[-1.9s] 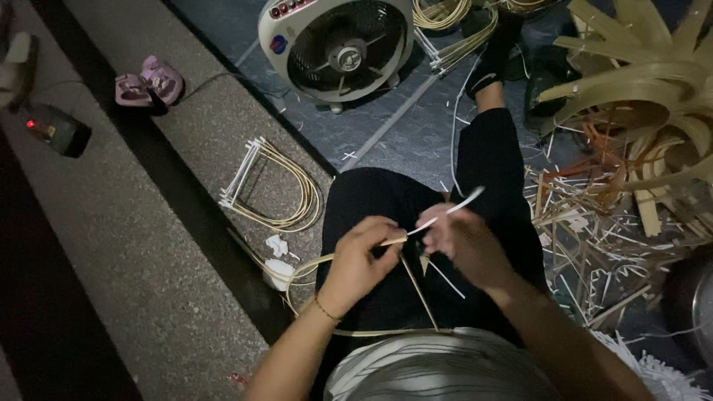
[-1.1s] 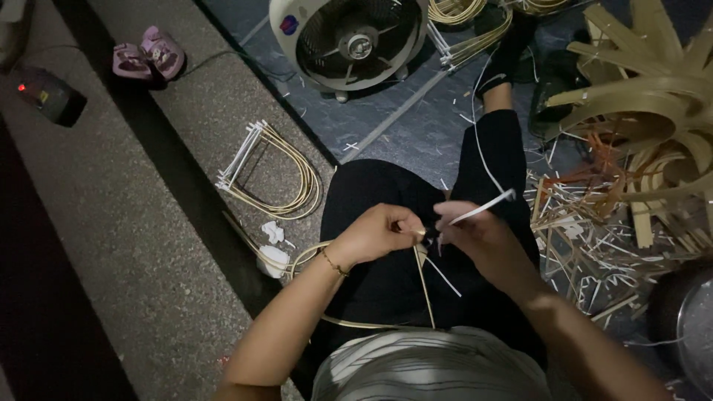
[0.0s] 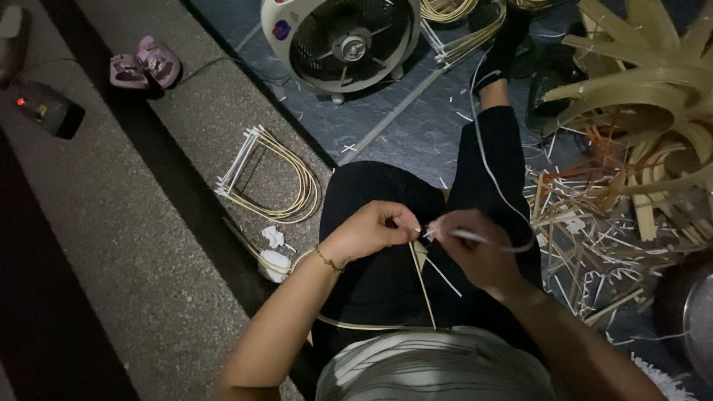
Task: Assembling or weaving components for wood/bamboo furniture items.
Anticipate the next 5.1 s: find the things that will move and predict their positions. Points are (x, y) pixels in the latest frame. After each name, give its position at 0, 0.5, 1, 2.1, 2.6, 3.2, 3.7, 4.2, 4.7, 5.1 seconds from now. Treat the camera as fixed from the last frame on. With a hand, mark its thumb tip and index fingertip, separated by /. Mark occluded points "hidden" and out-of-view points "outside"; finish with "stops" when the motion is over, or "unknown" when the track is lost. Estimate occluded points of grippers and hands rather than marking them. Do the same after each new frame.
U-shaped bamboo frame with crossbar: (414, 257) (419, 264) (416, 264) (421, 262) (424, 258) (425, 259) (420, 263) (423, 269) (420, 271) (415, 267)
long white binding strip: (519, 247) (517, 266) (517, 266) (520, 267) (520, 265) (523, 263) (512, 221) (500, 208) (493, 213) (486, 232)
left hand: (413, 237)/(416, 232) (418, 248)/(419, 242) (416, 248)/(417, 242) (422, 243)/(420, 237) (421, 239)/(425, 233) (423, 239)/(427, 230) (415, 248)/(421, 238) (419, 250)/(420, 243) (421, 248)/(423, 239) (415, 242)/(418, 239)
right hand: (443, 233)/(446, 222) (437, 258)/(438, 251) (438, 261)/(440, 250) (438, 254)/(443, 247) (437, 250)/(440, 243) (449, 257)/(436, 235) (432, 221)/(432, 222) (429, 217)/(426, 223) (422, 243)/(429, 256) (431, 265)/(425, 269)

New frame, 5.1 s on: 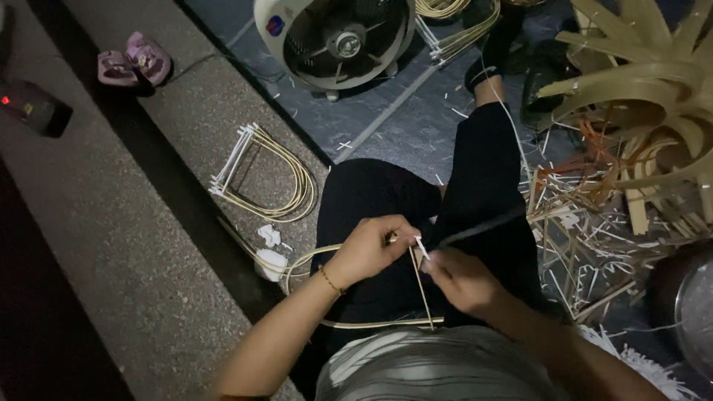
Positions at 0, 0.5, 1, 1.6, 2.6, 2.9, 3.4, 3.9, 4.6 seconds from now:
U-shaped bamboo frame with crossbar: (414, 264) (423, 269) (427, 273) (421, 276) (416, 266) (421, 272) (425, 284) (428, 282) (415, 253)
long white binding strip: (485, 227) (513, 153) (508, 220) (449, 182) (438, 207) (436, 213) (440, 204) (422, 246) (434, 215)
left hand: (414, 240)/(417, 236) (428, 247)/(423, 242) (433, 252)/(417, 249) (414, 256)/(430, 240) (419, 243)/(415, 239) (415, 253)/(418, 249) (417, 271)/(422, 263) (415, 262)/(419, 261) (407, 252)/(410, 245)
right hand: (430, 262)/(424, 266) (445, 242)/(444, 224) (436, 249)/(431, 241) (416, 266)/(421, 266) (428, 273)/(426, 265) (428, 289)/(437, 291) (424, 258)/(434, 266) (419, 235)/(428, 235) (414, 277)/(411, 271)

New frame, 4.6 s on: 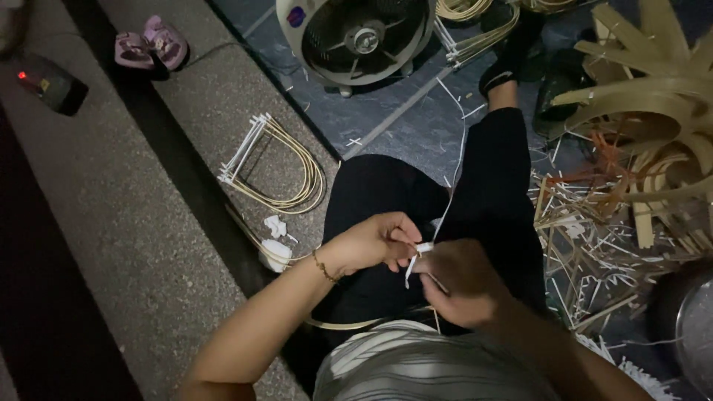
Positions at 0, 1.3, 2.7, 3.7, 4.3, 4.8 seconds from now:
U-shaped bamboo frame with crossbar: (421, 254) (425, 279) (395, 211) (433, 209) (424, 251) (422, 261)
long white binding strip: (443, 217) (471, 188) hidden (399, 222) (416, 267) (407, 238)
left hand: (414, 253)/(416, 246) (407, 256)/(409, 250) (375, 189)/(372, 192) (393, 215)/(398, 205) (395, 252)/(386, 244) (393, 253)/(385, 247)
right hand: (420, 278)/(417, 272) (411, 242)/(414, 242) unknown

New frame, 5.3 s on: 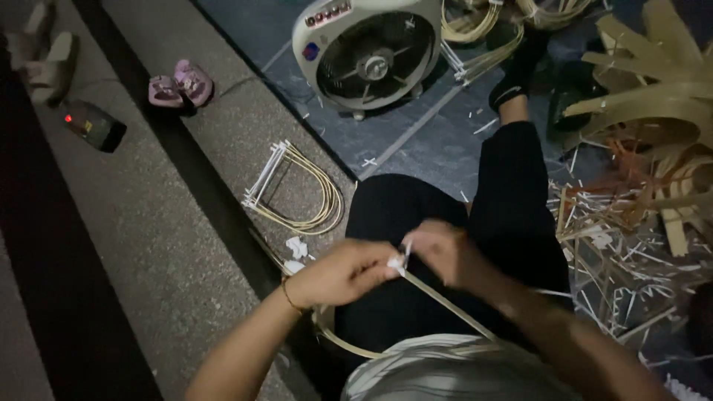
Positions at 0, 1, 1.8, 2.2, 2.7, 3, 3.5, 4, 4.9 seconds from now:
U-shaped bamboo frame with crossbar: (426, 290) (432, 286) (432, 291) (432, 286) (425, 252) (420, 277) (425, 258) (431, 275) (439, 292)
long white binding strip: (408, 251) (416, 245) (413, 257) (419, 263) (401, 270) (477, 299) (423, 281) (436, 255) (519, 293)
left hand: (394, 265)/(391, 270) (398, 274)/(395, 275) (399, 271)/(398, 279) (400, 279)/(399, 278) (396, 258)/(400, 247) (401, 276)/(392, 265) (405, 267)/(401, 262) (410, 273)/(401, 268) (419, 296)/(413, 281)
right hand: (418, 255)/(407, 252) (429, 247)/(421, 245) (420, 262)/(419, 265) (438, 258)/(436, 271) (415, 302)/(410, 296) (432, 262)/(419, 249) (442, 323)/(430, 318) (451, 264)/(444, 264) (434, 263)/(445, 279)

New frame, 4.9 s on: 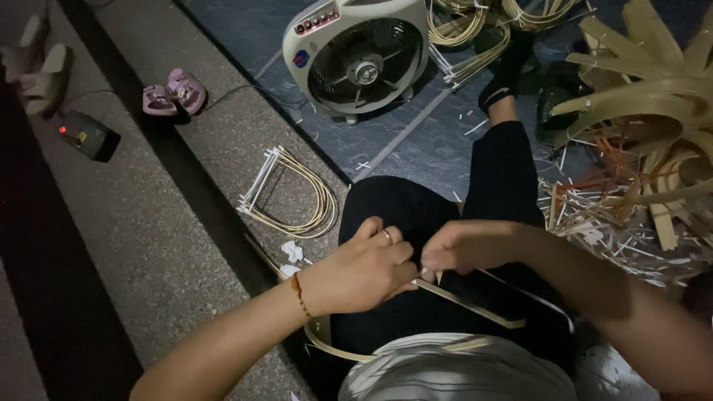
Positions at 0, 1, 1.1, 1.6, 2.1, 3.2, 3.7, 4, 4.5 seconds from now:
U-shaped bamboo frame with crossbar: (432, 288) (430, 262) (432, 275) (436, 313) (433, 294) (430, 287) (426, 273) (433, 300) (435, 300)
long white binding strip: (513, 287) (419, 279) (419, 297) (495, 303) (418, 286) (431, 270) (432, 260) (424, 293) (428, 271)
left hand: (412, 293)/(407, 278) (402, 267)/(402, 264) (407, 273)/(404, 267) (420, 314)/(414, 301) (415, 291)/(410, 285) (410, 297)/(399, 292) (407, 281)/(393, 278) (414, 298)/(408, 292) (414, 300)/(406, 294)
right hand: (428, 260)/(440, 276) (441, 301)/(436, 306) (429, 311)/(416, 318) (431, 287)/(438, 306) (439, 281)/(435, 287) (449, 287)/(455, 294) (455, 282)/(449, 280) (444, 294)/(440, 296) (439, 286)/(434, 289)

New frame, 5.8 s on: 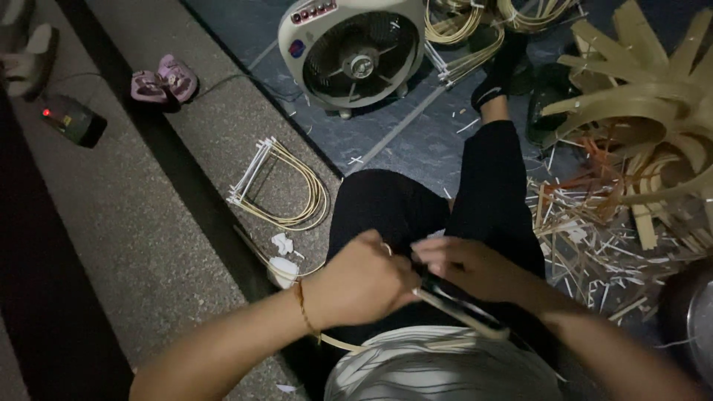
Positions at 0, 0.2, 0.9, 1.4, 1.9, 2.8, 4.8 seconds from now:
U-shaped bamboo frame with crossbar: (426, 296) (428, 317) (416, 274) (414, 266) (416, 273) (415, 278) (409, 294)
long white binding strip: (457, 302) (449, 317) (424, 257) (413, 283) (410, 301) (414, 300) (425, 267)
left hand: (415, 301)/(398, 289) (413, 321)/(399, 308) (396, 281)/(386, 275) (387, 271)/(385, 268) (398, 278)/(394, 273) (406, 280)/(400, 273) (406, 304)/(397, 291)
right hand: (430, 272)/(420, 265) (434, 303)/(443, 308) (440, 260)/(433, 261) (436, 296)/(423, 300) (431, 318)/(418, 322) (428, 336)/(426, 338) (442, 263)/(438, 276)

